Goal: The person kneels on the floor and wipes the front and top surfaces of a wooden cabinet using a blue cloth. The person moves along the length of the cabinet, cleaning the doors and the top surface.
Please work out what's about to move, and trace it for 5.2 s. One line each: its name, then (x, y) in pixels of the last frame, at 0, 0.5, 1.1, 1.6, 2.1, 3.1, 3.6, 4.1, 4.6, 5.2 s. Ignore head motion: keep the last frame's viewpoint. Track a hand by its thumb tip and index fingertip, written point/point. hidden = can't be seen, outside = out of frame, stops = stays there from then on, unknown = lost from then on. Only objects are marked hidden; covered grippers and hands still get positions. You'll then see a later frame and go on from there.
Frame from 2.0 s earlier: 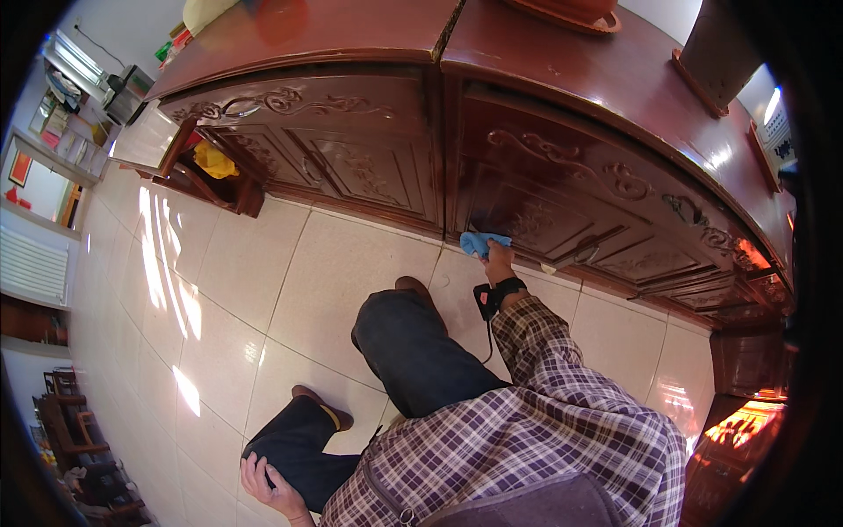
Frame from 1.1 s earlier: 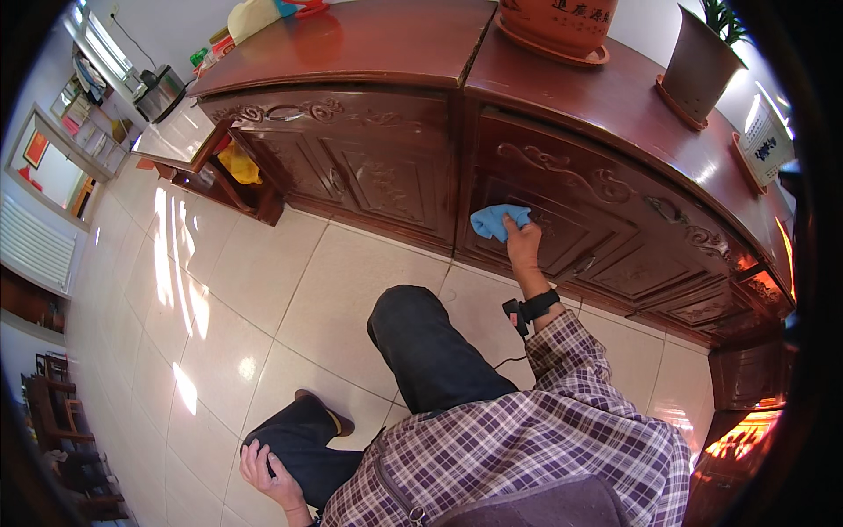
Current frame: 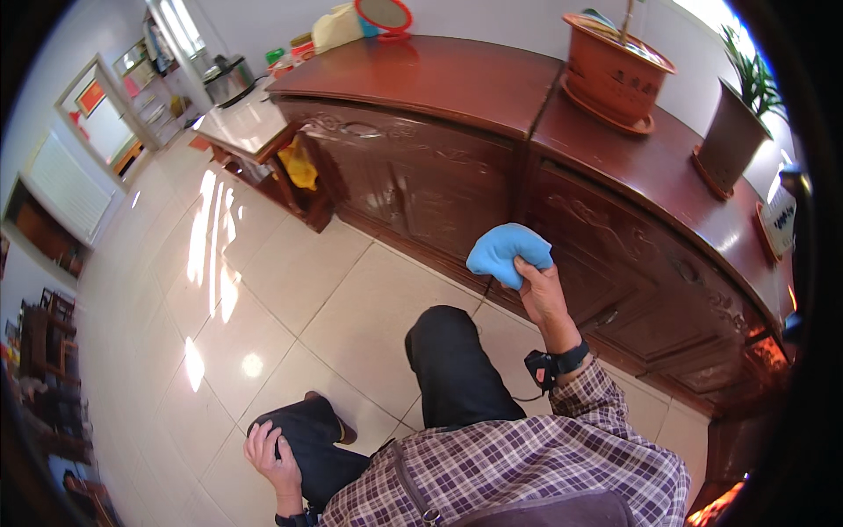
blue cloth: (507, 252) (389, 316) (386, 321) (380, 330) (370, 357) (386, 373) (402, 392) (439, 429) (425, 416) (428, 420)
left hand: (282, 441)/(280, 433) (287, 440)/(278, 433) outside (353, 394)/(346, 385) (355, 367)/(366, 369) (381, 385)/(379, 377) (409, 412)/(406, 402) (440, 438)/(430, 423) (420, 423)/(414, 411) (421, 427)/(410, 412)
right hand: (517, 258)/(514, 241) (398, 312)/(387, 293) (395, 314)/(385, 308) (382, 324)/(375, 320) (372, 357)/(369, 353) (397, 386)/(394, 378) (412, 406)/(397, 398) (449, 438)/(435, 431) (433, 418)/(420, 408) (444, 420)/(420, 405)

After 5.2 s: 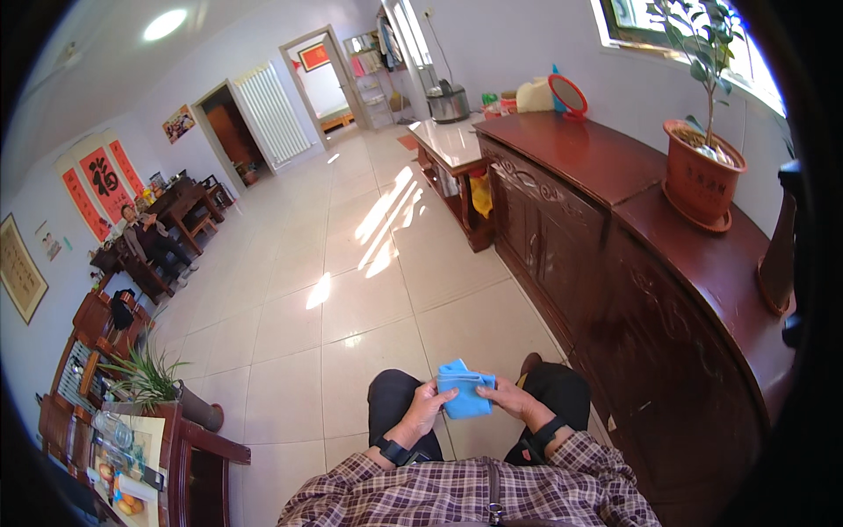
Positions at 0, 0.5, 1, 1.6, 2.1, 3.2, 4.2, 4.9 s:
blue cloth: (464, 390) (486, 413) (478, 404) (463, 399) (678, 380) (664, 406) (664, 368) (625, 454)
left hand: (456, 390)/(456, 379) (466, 392)/(472, 389) (464, 396)/(465, 386) (436, 390)/(435, 377) (354, 370)/(363, 364) (396, 394)/(397, 392) stops
right hand: (474, 390)/(467, 379) (489, 422)/(491, 420) (482, 411)/(483, 406) (474, 402)/(469, 395) (672, 394)/(685, 377) (660, 413)/(664, 412) (674, 369)/(670, 366) (629, 453)/(631, 455)

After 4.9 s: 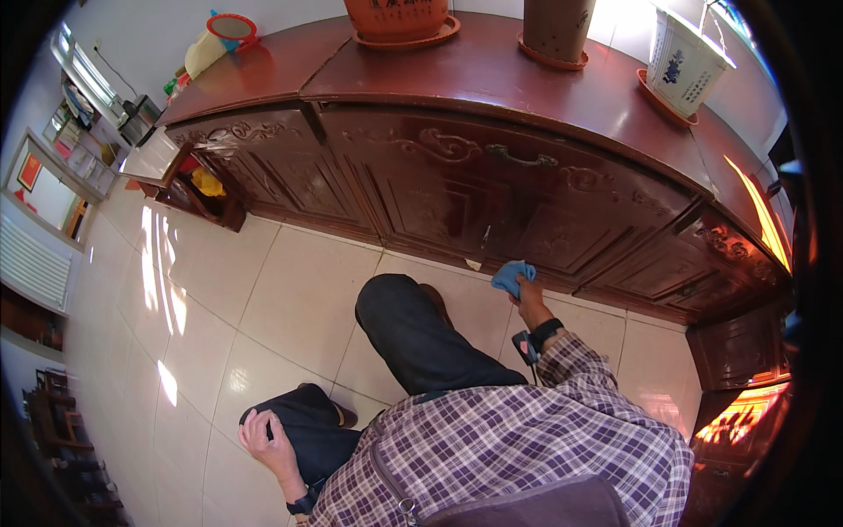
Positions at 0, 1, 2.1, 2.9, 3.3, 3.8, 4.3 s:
blue cloth: (512, 275) (514, 225) (528, 236) (605, 241) (575, 247) (540, 253) (540, 234)
right hand: (515, 272)/(518, 272) (523, 218)/(520, 221) (530, 247)/(532, 223) (601, 252)/(613, 231) (569, 249)/(586, 244) (548, 246)/(546, 248) (549, 228)/(549, 231)

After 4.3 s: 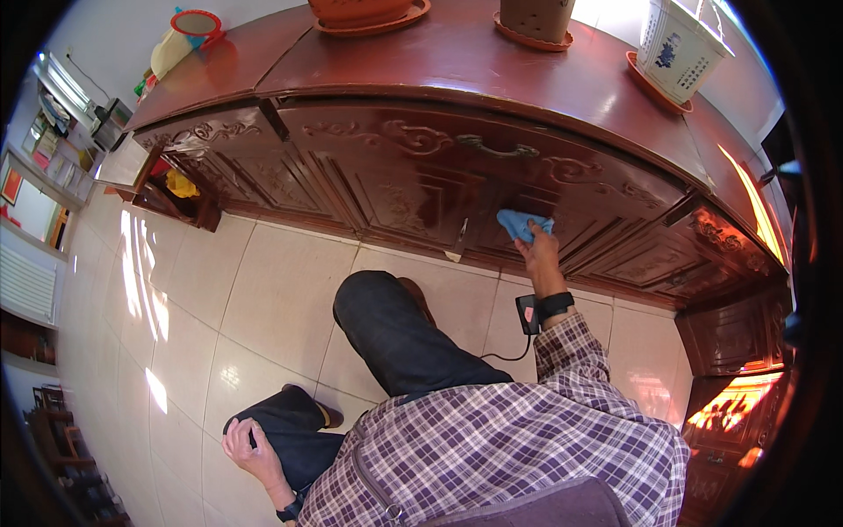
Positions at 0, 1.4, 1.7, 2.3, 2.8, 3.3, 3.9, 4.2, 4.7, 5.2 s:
blue cloth: (522, 224) (577, 238) (576, 235) (494, 253) (502, 222) (494, 239) (486, 255) (494, 236) (503, 207) (497, 227)
right hand: (530, 218)/(530, 220) (585, 235)/(584, 231) (584, 232)/(591, 225) (497, 248)/(503, 249) (505, 217)/(511, 219) (492, 241)/(495, 233) (486, 254)/(489, 249) (498, 237)/(503, 228) (506, 213)/(510, 198) (498, 235)/(501, 217)

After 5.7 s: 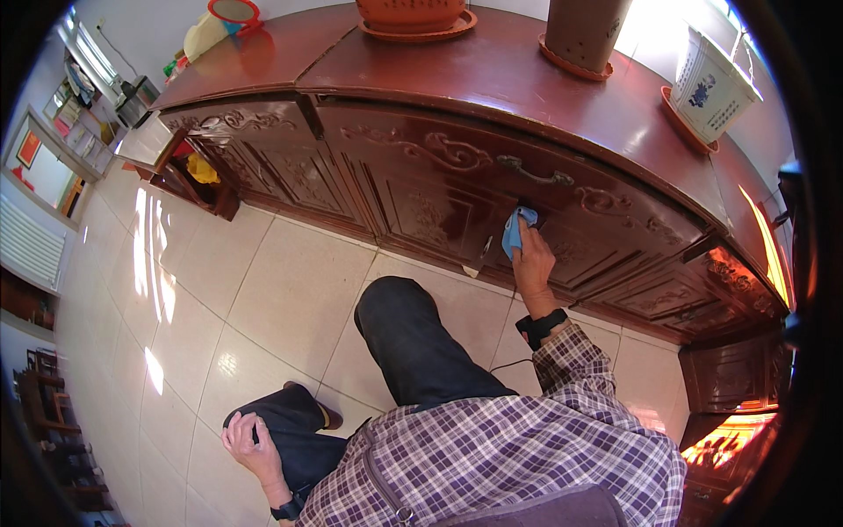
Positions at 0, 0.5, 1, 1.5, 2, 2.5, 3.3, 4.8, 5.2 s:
blue cloth: (516, 229) (511, 288) (488, 269) (498, 257) (518, 257) (470, 282) (470, 285) (517, 287) (522, 288)
right hand: (518, 247)/(519, 217) (515, 285)/(517, 279) (493, 263)/(498, 268) (503, 251)/(503, 249) (523, 259)/(523, 253) (473, 278)/(473, 279) (478, 278)/(473, 278) (524, 283)/(526, 285) (527, 284)/(529, 280)

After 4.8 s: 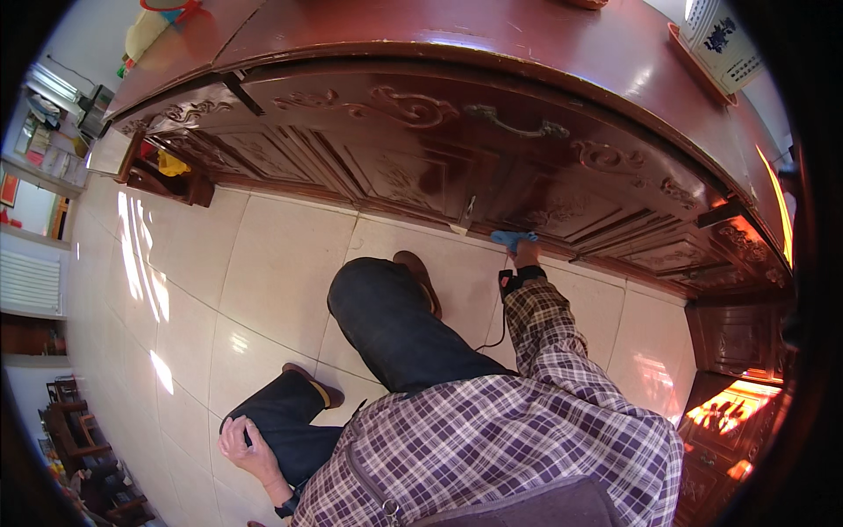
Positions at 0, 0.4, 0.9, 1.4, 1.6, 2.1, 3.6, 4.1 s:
blue cloth: (512, 240) (517, 242) (605, 214) (604, 203) (554, 183) (499, 195) (535, 224) (684, 220)
left hand: (247, 423)/(244, 421) (249, 424)/(247, 423) (252, 411)/(251, 409) (253, 409)/(250, 407) (253, 410)/(251, 408) (252, 416)/(250, 414) outside (296, 512)/(289, 510)
right hand: (520, 236)/(522, 237) (523, 239)/(525, 234) (615, 212)/(614, 207) (614, 196)/(618, 194) (566, 175)/(568, 179) (505, 187)/(517, 184) (540, 216)/(542, 210) (679, 223)/(692, 217)

